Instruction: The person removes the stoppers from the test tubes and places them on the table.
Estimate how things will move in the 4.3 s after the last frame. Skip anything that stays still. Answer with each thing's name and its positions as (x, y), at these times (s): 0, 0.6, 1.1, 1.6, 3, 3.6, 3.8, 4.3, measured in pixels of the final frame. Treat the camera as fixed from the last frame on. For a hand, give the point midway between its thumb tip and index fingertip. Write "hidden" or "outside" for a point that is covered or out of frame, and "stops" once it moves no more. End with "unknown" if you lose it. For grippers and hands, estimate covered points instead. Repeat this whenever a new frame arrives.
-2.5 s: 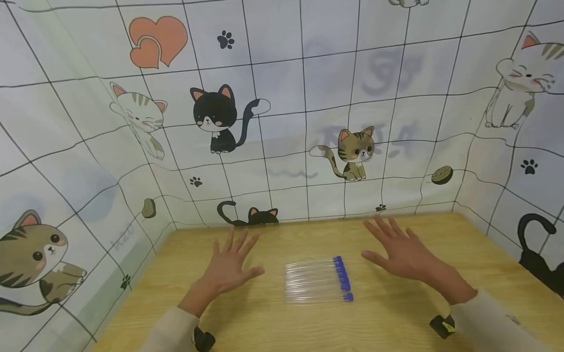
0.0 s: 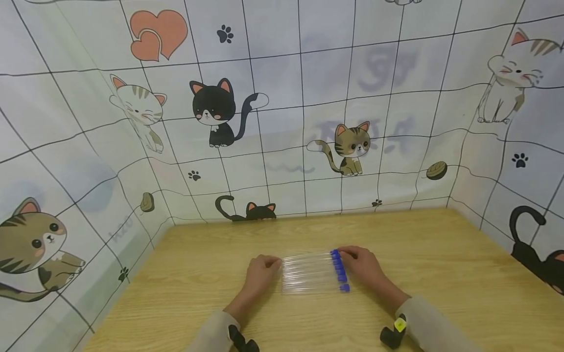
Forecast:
blue stopper: (335, 252) (336, 248) (337, 241) (340, 243) (338, 250) stops

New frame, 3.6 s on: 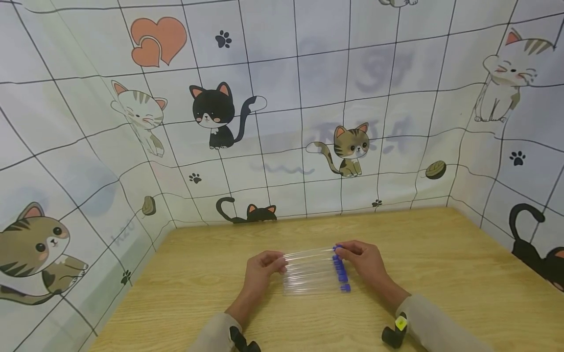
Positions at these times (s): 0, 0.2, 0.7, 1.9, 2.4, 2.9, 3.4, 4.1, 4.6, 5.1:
left hand: (287, 258) (285, 257) (284, 257) (284, 257) (286, 258) (287, 259) (287, 259) (286, 258) (283, 254) (279, 247)

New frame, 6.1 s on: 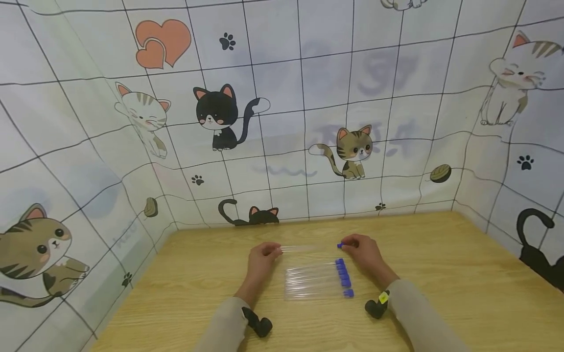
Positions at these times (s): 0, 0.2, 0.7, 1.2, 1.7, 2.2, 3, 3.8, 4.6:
left hand: (284, 249) (286, 250) (288, 252) (287, 251) (287, 249) (287, 262) (293, 270) stops
right hand: (346, 245) (347, 245) (346, 245) (346, 245) (348, 242) (350, 242) (348, 261) (349, 258) (345, 256)

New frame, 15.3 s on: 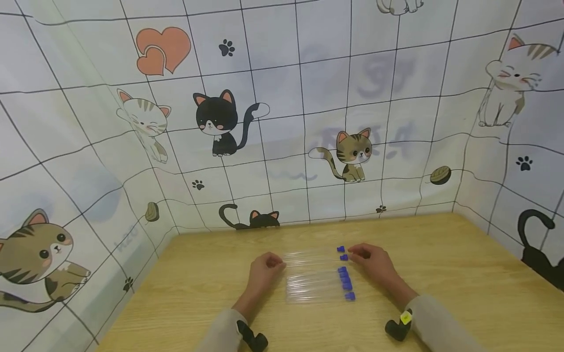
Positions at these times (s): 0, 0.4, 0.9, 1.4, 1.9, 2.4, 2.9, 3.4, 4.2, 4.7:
clear test tube: (313, 274) (313, 274) (313, 272) (313, 271) (313, 266) (313, 259) stops
blue stopper: (342, 270) (342, 270) (342, 269) (342, 268) (342, 262) (342, 255) stops
left hand: (287, 264) (289, 274) (291, 277) (291, 276) (291, 273) (291, 266) (292, 261) (293, 263) stops
right hand: (353, 254) (350, 263) (350, 265) (350, 266) (350, 260) stops

